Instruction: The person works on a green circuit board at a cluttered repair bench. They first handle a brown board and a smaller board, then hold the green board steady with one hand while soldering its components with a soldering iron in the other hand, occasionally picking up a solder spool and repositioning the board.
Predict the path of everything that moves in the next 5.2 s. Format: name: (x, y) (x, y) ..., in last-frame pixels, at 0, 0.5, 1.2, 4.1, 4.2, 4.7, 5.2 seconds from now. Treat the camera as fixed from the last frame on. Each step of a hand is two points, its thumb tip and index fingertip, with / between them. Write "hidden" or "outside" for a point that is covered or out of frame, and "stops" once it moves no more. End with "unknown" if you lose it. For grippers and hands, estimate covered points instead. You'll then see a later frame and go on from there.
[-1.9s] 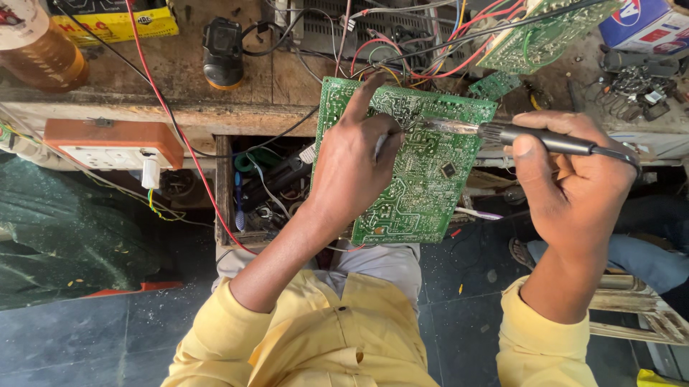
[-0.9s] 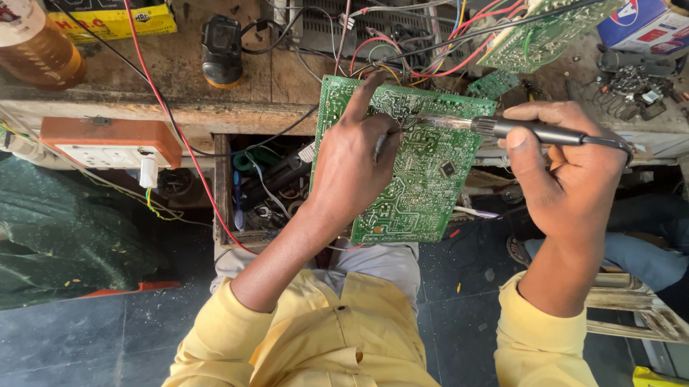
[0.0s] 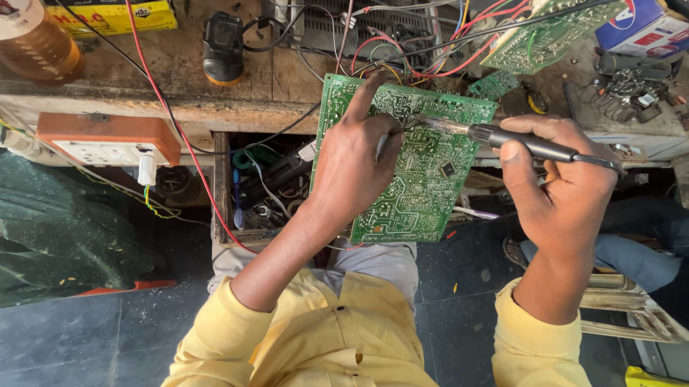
soldering iron with black handle: (492, 135) (495, 138) (499, 139) hidden (466, 172) (498, 181) (483, 172)
small solder wire spool: (381, 145) (381, 147) (379, 147) (171, 277) (197, 261) hidden hidden
left hand: (398, 138)/(393, 136) (398, 140)/(393, 137) (398, 141)/(391, 139) (201, 264)/(192, 262) (236, 244)/(226, 239) (389, 134)/(385, 129) (383, 133)/(379, 133)

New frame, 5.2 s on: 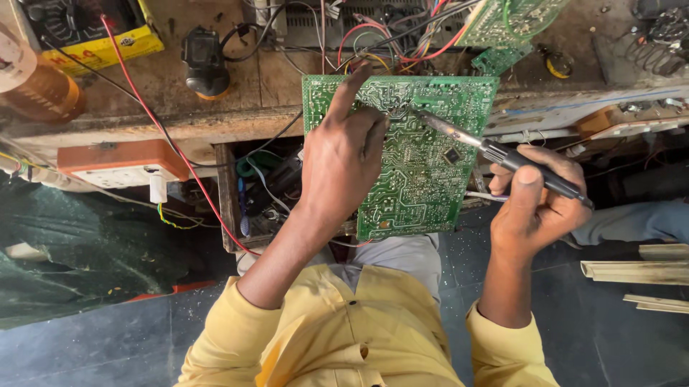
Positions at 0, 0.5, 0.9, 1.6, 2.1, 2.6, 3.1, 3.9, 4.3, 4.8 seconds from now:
soldering iron with black handle: (497, 153) (492, 147) (493, 137) (471, 126) (475, 130) (484, 131) (502, 135) (495, 140) (490, 133) (491, 130)
right hand: (528, 171)/(531, 156) (517, 163)/(519, 149) (515, 144)/(517, 133) (483, 133)/(486, 114) (493, 141)/(498, 118) (506, 140)/(511, 120) (521, 145)/(526, 128) (524, 152)/(521, 140) (531, 138)/(518, 138) (534, 137)/(521, 138)

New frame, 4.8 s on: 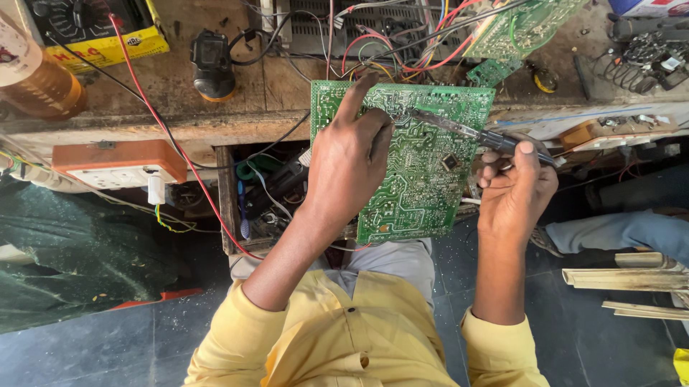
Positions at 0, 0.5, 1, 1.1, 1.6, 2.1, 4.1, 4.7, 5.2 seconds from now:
soldering iron with black handle: (488, 139) (487, 138) (487, 139) (489, 140) (439, 139) (339, 134) (679, 222) (672, 219) (664, 215)
small solder wire spool: hidden hidden hidden hidden (252, 110) (225, 106) hidden hidden hidden
left hand: (387, 129)/(379, 132) (386, 130)/(381, 130) (391, 131)/(387, 130) (391, 133)/(387, 128) (276, 96)/(271, 85) (243, 95)/(240, 84) unknown
right hand: (528, 145)/(515, 147) (527, 146)/(514, 145) (529, 148)/(516, 150) (529, 147)/(516, 148) (471, 167)/(471, 144) (340, 144)/(344, 118) outside outside outside/(680, 226)

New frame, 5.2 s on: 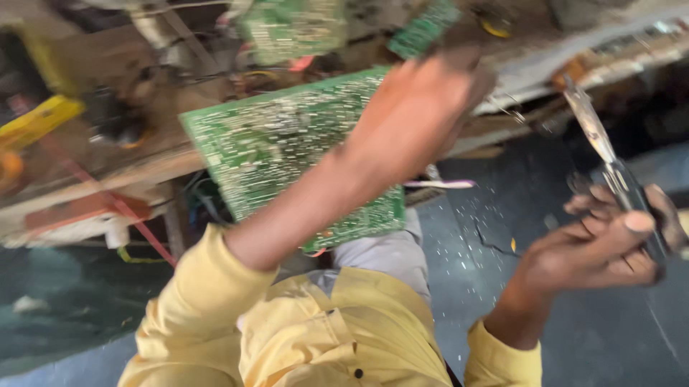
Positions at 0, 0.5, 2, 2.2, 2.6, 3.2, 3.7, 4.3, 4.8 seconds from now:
soldering iron with black handle: (617, 177) (432, 167) (369, 158) (367, 159) (367, 148) (372, 139) (372, 138) (375, 137) (322, 145)
small solder wire spool: hidden (237, 155) (256, 156) (258, 156) (256, 156) (254, 155) (252, 155) (249, 155) (180, 159)
left hand: (455, 104)/(459, 94) (255, 143)/(252, 132) (264, 143)/(263, 141) (267, 142)/(265, 142) (266, 143)/(264, 144) (265, 142)/(264, 142) (262, 142)/(261, 140) (259, 142)/(259, 138) (195, 150)/(186, 142)
right hand: (647, 215)/(644, 187) (462, 198)/(477, 163) (389, 181)/(397, 151) (385, 181)/(394, 151) (385, 167)/(391, 137) (393, 152)/(395, 125) (393, 151)/(393, 126) (397, 150)/(399, 125) (342, 170)/(353, 134)

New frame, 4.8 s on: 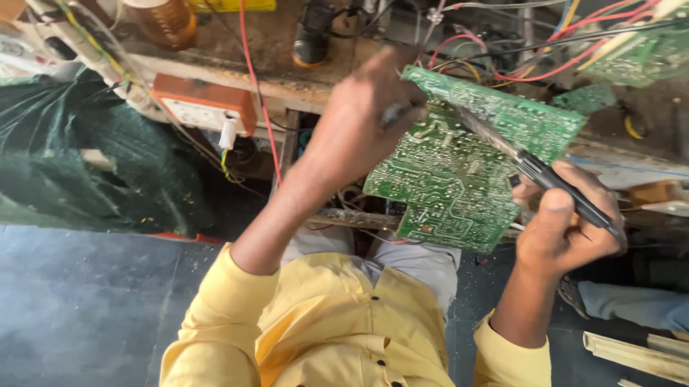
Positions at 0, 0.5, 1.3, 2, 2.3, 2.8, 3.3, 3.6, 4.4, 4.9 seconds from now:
soldering iron with black handle: (531, 164) (410, 115) (585, 175) (552, 198) (545, 197) (546, 193) (556, 186) stops
small solder wire spool: (394, 113) (313, 70) (429, 130) (443, 131) stops
left hand: (414, 112)/(412, 102) (332, 68)/(331, 54) (456, 128)/(458, 116) (465, 125)/(468, 118) (464, 124)/(465, 118) (462, 129)/(462, 123) stops
right hand: (555, 195)/(561, 168) (418, 136)/(431, 110) (597, 212)/(618, 190) (567, 223)/(579, 203) (562, 222)/(572, 203) (561, 216)/(572, 196) (575, 209)/(580, 187) stops

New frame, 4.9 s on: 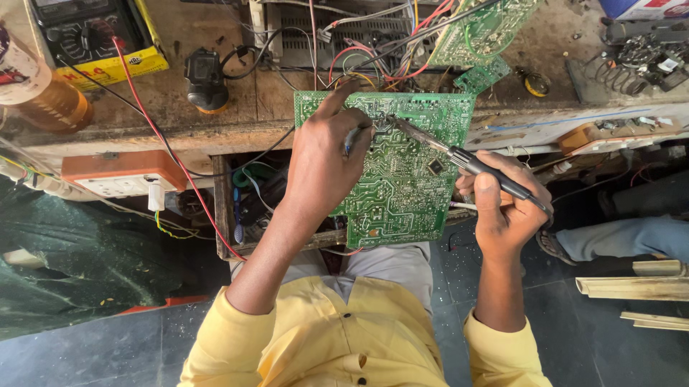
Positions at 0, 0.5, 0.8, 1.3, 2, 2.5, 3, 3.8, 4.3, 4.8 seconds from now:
soldering iron with black handle: (464, 159) (465, 151) (466, 150) (467, 148) (464, 153) (472, 149) (486, 117) (340, 78) stops
large green circuit board: (383, 167) (383, 167) (383, 167) (383, 167) (383, 167) (383, 167) (378, 155) stops
small solder wire spool: (352, 141) (354, 144) (356, 145) (357, 147) (354, 145) (339, 133) (272, 178) (278, 186) stops
left hand: (367, 133)/(366, 125) (368, 136)/(366, 132) (371, 140)/(367, 136) (370, 141)/(366, 139) (367, 137)/(365, 132) (352, 125)/(351, 117) (284, 157)/(283, 157) (295, 170)/(295, 173) stops
right hand: (485, 174)/(485, 155) (485, 164)/(486, 144) (485, 163)/(487, 144) (481, 161)/(483, 140) (481, 164)/(483, 145) (498, 167)/(499, 144) (498, 120)/(522, 98) (327, 32)/(348, 25) (328, 36)/(357, 34) (318, 33)/(360, 31)

